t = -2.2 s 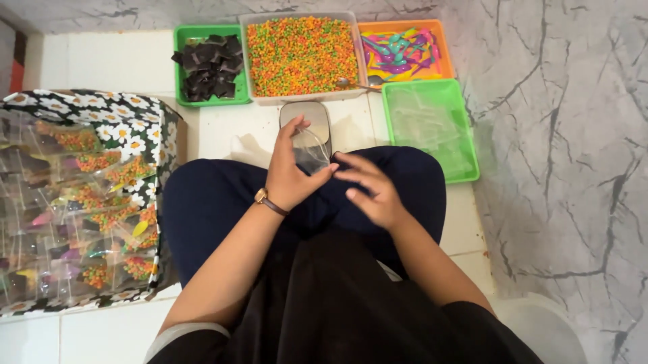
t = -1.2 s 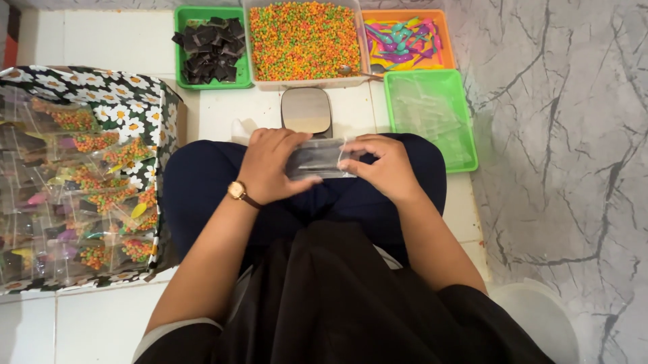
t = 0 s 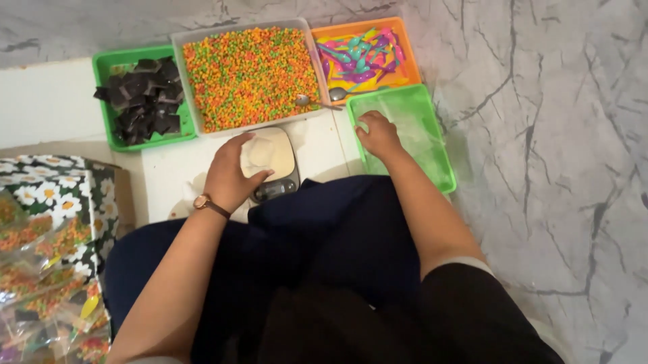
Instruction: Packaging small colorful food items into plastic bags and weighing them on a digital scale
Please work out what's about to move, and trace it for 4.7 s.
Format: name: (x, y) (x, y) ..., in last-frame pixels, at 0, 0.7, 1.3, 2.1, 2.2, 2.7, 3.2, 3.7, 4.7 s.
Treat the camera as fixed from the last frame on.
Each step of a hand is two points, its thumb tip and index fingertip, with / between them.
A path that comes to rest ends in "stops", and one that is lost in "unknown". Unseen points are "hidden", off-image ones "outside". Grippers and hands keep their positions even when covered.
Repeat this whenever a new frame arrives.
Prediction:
clear plastic bag: (259, 157) (251, 134) (248, 132) (240, 133) (237, 129) (225, 92) (247, 100) (254, 101) (254, 97)
small purple plastic spoon: hidden (358, 66) (359, 66) (236, 132) (233, 130) (225, 99) (248, 107) (255, 105) (254, 95)
metal spoon: (314, 102) (314, 102) (314, 102) (315, 102) (318, 104) (320, 83) (303, 96) (294, 89) (308, 105)
left hand: (269, 177)/(251, 134) (261, 147)/(241, 118) (261, 147)/(236, 115) (255, 142)/(227, 112) (254, 141)/(225, 110) (245, 107)/(208, 80) (265, 112)/(232, 89) (271, 112)/(241, 89) (272, 108)/(240, 85)
right hand: (356, 129)/(358, 122) (351, 82)/(350, 76) (354, 72)/(354, 56) (313, 103)/(313, 93) (323, 107)/(323, 105) (334, 79)/(332, 76) (316, 88)/(309, 86) (321, 78)/(311, 77) (320, 91)/(315, 96)

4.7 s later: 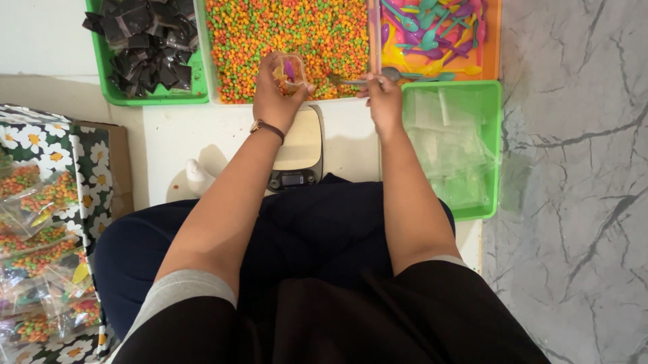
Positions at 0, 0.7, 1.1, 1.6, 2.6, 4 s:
metal spoon: (349, 82) (346, 58) (346, 51) (342, 87) (333, 55) (333, 61)
right hand: (371, 76)/(362, 78) (386, 64)/(376, 59) (373, 68)/(368, 59) (362, 83)/(353, 84) (359, 74)/(355, 63) (364, 79)/(357, 69)

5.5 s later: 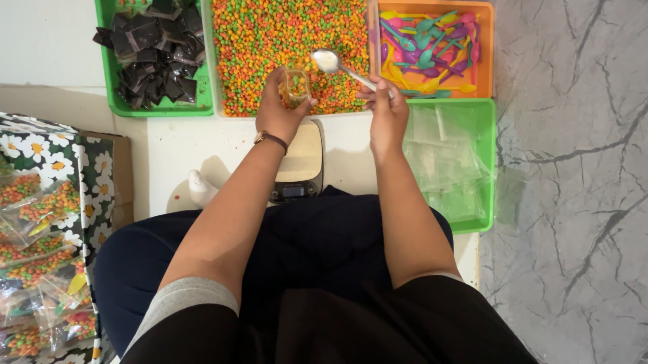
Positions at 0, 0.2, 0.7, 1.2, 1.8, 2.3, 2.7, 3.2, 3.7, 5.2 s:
clear plastic bag: (296, 87) (295, 87) (310, 98) (316, 140) (301, 147) (301, 147) (301, 147) (298, 148) (290, 91) (303, 154)
small purple plastic spoon: hidden hidden hidden (317, 129) (313, 143) (313, 143) (313, 143) (295, 143) hidden (300, 148)
metal spoon: (344, 70) (358, 80) (356, 91) stops
left hand: (312, 105)/(281, 69) (309, 102)/(282, 71) (329, 120)/(305, 78) (326, 180)/(310, 122) (183, 187)/(180, 169) (178, 179)/(185, 167) (184, 177)/(191, 166) (298, 214)/(270, 146) (294, 119)/(272, 91) (304, 201)/(291, 138)
right hand: (381, 84)/(372, 77) (379, 92)/(375, 85) (342, 112)/(349, 89) (325, 158)/(328, 153) (334, 143)/(334, 145) (357, 135)/(353, 137) (330, 147)/(334, 143) (312, 158)/(316, 156) (343, 132)/(338, 123) (314, 158)/(316, 156)

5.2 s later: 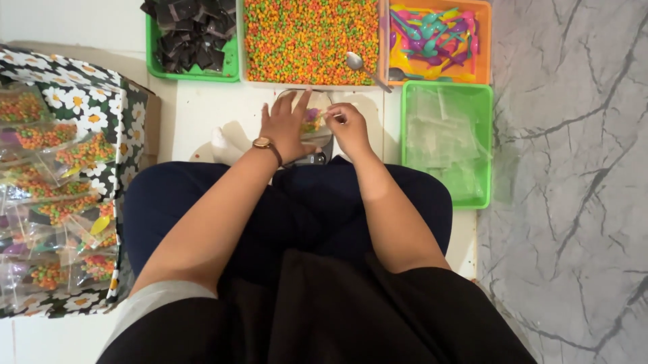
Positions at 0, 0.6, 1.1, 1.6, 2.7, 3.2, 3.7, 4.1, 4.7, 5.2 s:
clear plastic bag: (314, 120) (301, 118) (307, 117) (274, 118) (237, 86) (245, 97) (283, 159) (296, 193) (301, 207) (315, 219)
small purple plastic spoon: (311, 114) (314, 114) (320, 114) (268, 110) (239, 85) (242, 101) (277, 152) (288, 191) (294, 191) hidden
dark chocolate packet: hidden hidden hidden hidden hidden (248, 46) (289, 164) (298, 198) (301, 207) (320, 213)
left hand: (315, 151)/(307, 89) (236, 119)/(218, 99) (264, 142)/(257, 128) (287, 152)/(259, 86) (261, 100)/(233, 68) (276, 109)/(229, 74) (310, 181)/(277, 139) (323, 213)/(289, 168) (325, 227)/(295, 174) (315, 220)/(314, 206)
right hand: (325, 116)/(327, 115) (343, 108)/(345, 110) (332, 122)/(336, 123) (279, 119)/(285, 115) (238, 42)/(230, 20) (257, 40)/(261, 23) (300, 162)/(297, 152) (300, 190)/(299, 186) (308, 216)/(309, 206) (327, 204)/(332, 192)

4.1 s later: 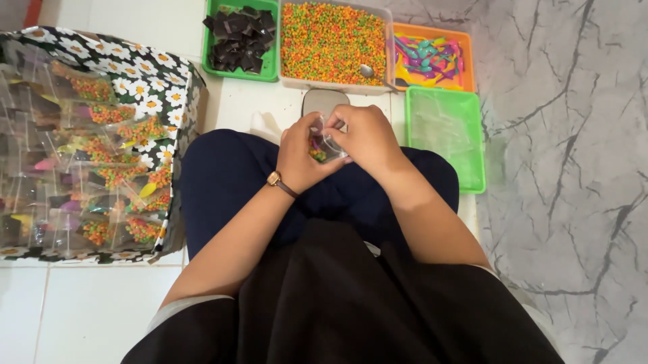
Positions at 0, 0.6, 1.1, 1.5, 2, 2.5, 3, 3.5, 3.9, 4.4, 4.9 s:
clear plastic bag: (324, 144) (332, 146) (344, 158) (341, 158) (343, 161) (342, 161) (343, 161) (343, 160) (329, 154) (242, 119) (122, 142)
small purple plastic spoon: (317, 142) (326, 131) hidden hidden hidden hidden hidden hidden hidden hidden hidden
dark chocolate packet: (328, 143) (333, 141) (349, 148) (343, 149) (344, 151) (344, 152) (344, 151) (346, 151) (335, 146) (235, 112) (116, 148)
left hand: (348, 163)/(320, 117) (352, 166)/(327, 116) (346, 148)/(345, 136) (337, 138)/(335, 133) (338, 137)/(338, 136) (341, 143)/(338, 139) (340, 139)/(336, 136) (340, 141)/(334, 138) (324, 138)/(318, 136) (232, 117)/(217, 112) (109, 149)/(103, 155)
right hand: (329, 135)/(329, 131) (340, 145)/(341, 134) (354, 143)/(358, 132) (344, 143)/(349, 135) (345, 141)/(352, 139) (346, 143)/(350, 140) (347, 142)/(352, 139) (348, 140)/(353, 138) (324, 167)/(328, 138) (348, 116)/(353, 81) (404, 115)/(401, 112)

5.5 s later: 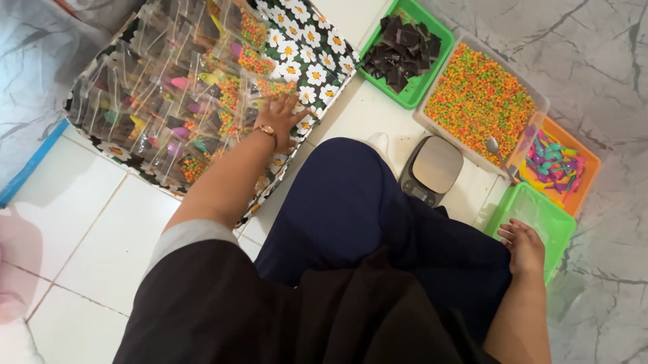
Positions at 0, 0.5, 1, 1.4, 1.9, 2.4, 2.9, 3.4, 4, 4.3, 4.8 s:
clear plastic bag: (269, 91) (251, 88) (245, 78) (250, 58) hidden hidden hidden hidden hidden hidden hidden
clear plastic bag: (587, 326) (587, 326) (587, 326) (587, 326) (587, 326) (598, 290) (576, 285) (639, 306) outside hidden hidden
left hand: (292, 144)/(305, 109) (247, 155)/(268, 109) (253, 152)/(250, 97) (285, 106)/(274, 83) (401, 127)/(402, 118) (423, 137)/(423, 130) (423, 141)/(423, 134) (434, 187)/(447, 169) outside/(632, 363) outside/(596, 360) outside/(565, 340)
right hand: (516, 227)/(512, 221) (516, 227)/(513, 221) (522, 234)/(519, 227) (547, 274)/(547, 266) (524, 291)/(522, 287) (535, 277)/(535, 271) (513, 261)/(511, 261) (599, 311)/(603, 309) (531, 326)/(544, 306) outside outside

